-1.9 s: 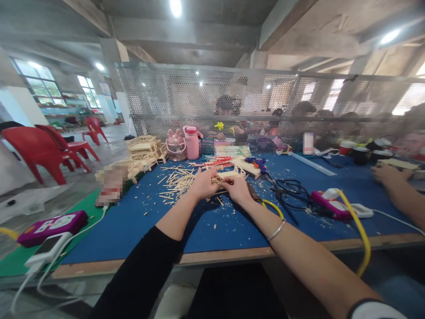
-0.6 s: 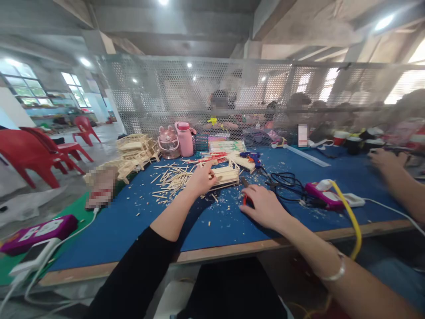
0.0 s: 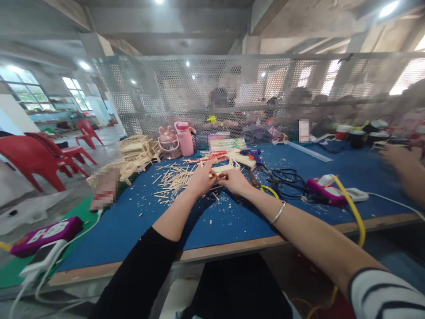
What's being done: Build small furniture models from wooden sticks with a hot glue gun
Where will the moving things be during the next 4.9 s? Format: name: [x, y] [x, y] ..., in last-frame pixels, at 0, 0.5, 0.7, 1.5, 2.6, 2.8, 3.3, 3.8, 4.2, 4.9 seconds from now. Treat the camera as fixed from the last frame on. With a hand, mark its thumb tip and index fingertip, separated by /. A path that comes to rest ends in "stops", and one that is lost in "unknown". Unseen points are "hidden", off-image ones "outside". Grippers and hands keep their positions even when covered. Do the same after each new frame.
short wooden stick: hidden hidden hidden hidden hidden hidden hidden hidden [205, 163] [192, 160]
left hand: [215, 176]/[218, 161] [216, 176]/[218, 160] [207, 171]/[210, 155] [215, 176]/[216, 160] [216, 176]/[217, 161] [217, 176]/[216, 159] [214, 176]/[215, 157] [218, 176]/[216, 158] [213, 166]/[211, 158] [190, 157]/[192, 161]
right hand: [220, 181]/[218, 180] [219, 179]/[216, 179] [217, 179]/[217, 180] [218, 179]/[216, 179] [218, 179]/[215, 180] [218, 179]/[214, 180] [223, 179]/[222, 179] [217, 179]/[214, 180] [220, 172]/[220, 173] [251, 149]/[258, 148]

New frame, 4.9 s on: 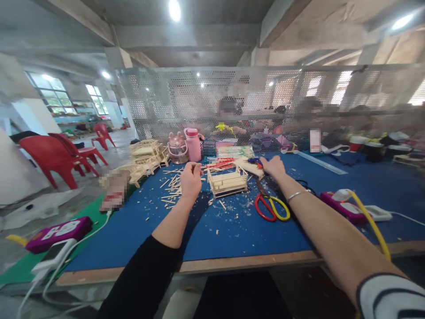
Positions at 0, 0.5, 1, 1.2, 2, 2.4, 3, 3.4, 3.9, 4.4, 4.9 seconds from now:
blue hot glue gun: [259, 163] [270, 168] [277, 159] [308, 127] [251, 180] [244, 181] [243, 182] [245, 179] [244, 179] [264, 156] [256, 166]
short wooden stick: [201, 167] [204, 166] [203, 168] [204, 169] [205, 170] [205, 170] [206, 171] [207, 171] [206, 171] [206, 167] [214, 166]
left hand: [199, 163]/[200, 167] [203, 166]/[204, 169] [201, 167]/[204, 170] [204, 168]/[207, 171] [205, 172]/[209, 172] [205, 173]/[210, 173] [206, 173]/[210, 173] [207, 173]/[211, 174] [207, 173]/[211, 174] [207, 168]/[205, 166] [216, 168]/[216, 168]
right hand: [259, 157]/[267, 156] [264, 166]/[260, 164] [267, 163]/[265, 162] [297, 133]/[308, 123] [256, 183]/[255, 191] [247, 186]/[246, 187] [246, 186]/[243, 182] [248, 183]/[246, 184] [247, 183]/[246, 186] [264, 160]/[264, 157] [247, 157]/[245, 154]

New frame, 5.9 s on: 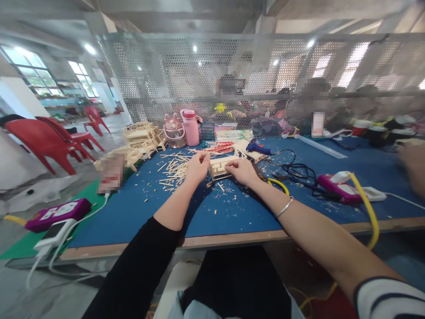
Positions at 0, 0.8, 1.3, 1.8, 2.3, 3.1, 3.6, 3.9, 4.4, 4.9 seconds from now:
right hand: [227, 167]/[226, 169] [223, 170]/[222, 171] [229, 167]/[227, 171] [256, 151]/[259, 150] [241, 167]/[240, 158] [239, 160]/[244, 162] [238, 159]/[244, 162] [241, 159]/[244, 160] [243, 166]/[243, 162] [228, 168]/[225, 169]

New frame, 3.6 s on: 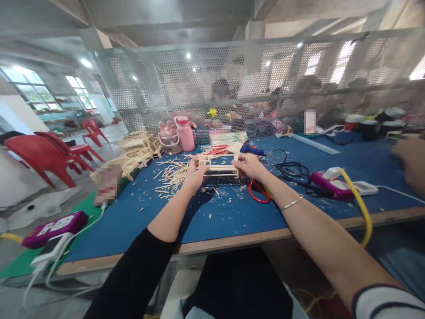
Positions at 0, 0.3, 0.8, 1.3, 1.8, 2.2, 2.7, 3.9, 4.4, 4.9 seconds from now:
left hand: [209, 166]/[202, 156] [204, 162]/[203, 156] [208, 167]/[208, 158] [207, 165]/[203, 159] [206, 166]/[202, 159] [206, 166]/[202, 159] [203, 163]/[199, 158] [169, 169]/[169, 169] [170, 170]/[170, 170] [176, 182]/[177, 182]
right hand: [231, 163]/[237, 165] [234, 162]/[237, 163] [237, 169]/[237, 164] [222, 172]/[220, 173] [216, 172]/[215, 174] [216, 172]/[215, 173] [276, 161]/[273, 153] [291, 192]/[293, 189] [292, 193]/[291, 189] [296, 196]/[294, 193]

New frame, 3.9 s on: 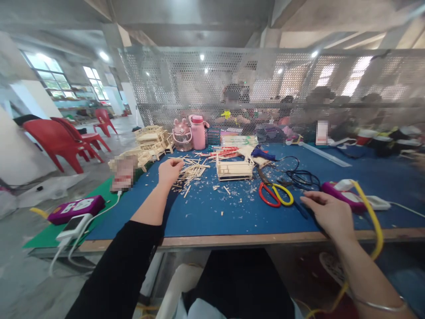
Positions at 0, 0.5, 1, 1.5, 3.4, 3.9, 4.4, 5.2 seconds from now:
blue-handled cutting pliers: [295, 199] [295, 199] [295, 199] [295, 199] [298, 185] [292, 156] [264, 121] [258, 136]
left hand: [183, 164]/[183, 163] [184, 165]/[184, 165] [188, 177]/[189, 177] [195, 174]/[195, 175] [205, 168]/[204, 170] [224, 184]/[226, 185] [221, 181]/[222, 183] [235, 155]/[241, 160]
right hand: [302, 197]/[304, 195] [303, 198]/[302, 195] [307, 202]/[304, 199] [309, 202]/[305, 200] [305, 190]/[302, 180] [306, 171]/[309, 179] [279, 134]/[278, 149] [271, 147]/[271, 159]

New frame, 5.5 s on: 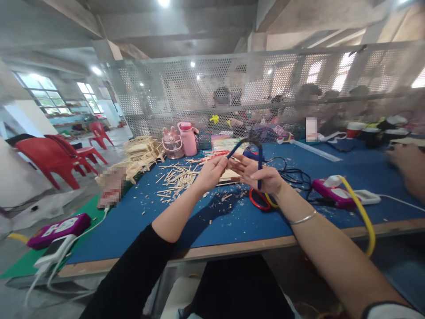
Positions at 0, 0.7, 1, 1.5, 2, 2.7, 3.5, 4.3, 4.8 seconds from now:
blue-handled cutting pliers: [250, 146] [251, 154] [238, 167] [244, 164] [243, 164] [229, 175] stops
thin wooden stick: hidden hidden hidden [191, 173] [228, 178] [216, 164] [217, 166] [219, 167] [218, 173]
left hand: [228, 158]/[229, 171] [225, 188]/[223, 191] [226, 182]/[227, 184] [190, 175]/[188, 174] [226, 177]/[225, 183] [215, 163]/[214, 174] [219, 169]/[217, 179] [220, 170]/[221, 181] [218, 171]/[211, 178]
right hand: [252, 177]/[234, 157] [241, 174]/[243, 168] [229, 179]/[233, 176] [233, 174]/[234, 170] [232, 174]/[235, 169] [232, 191]/[223, 181] [233, 187]/[223, 181] [233, 188]/[221, 179] [237, 186]/[230, 172]

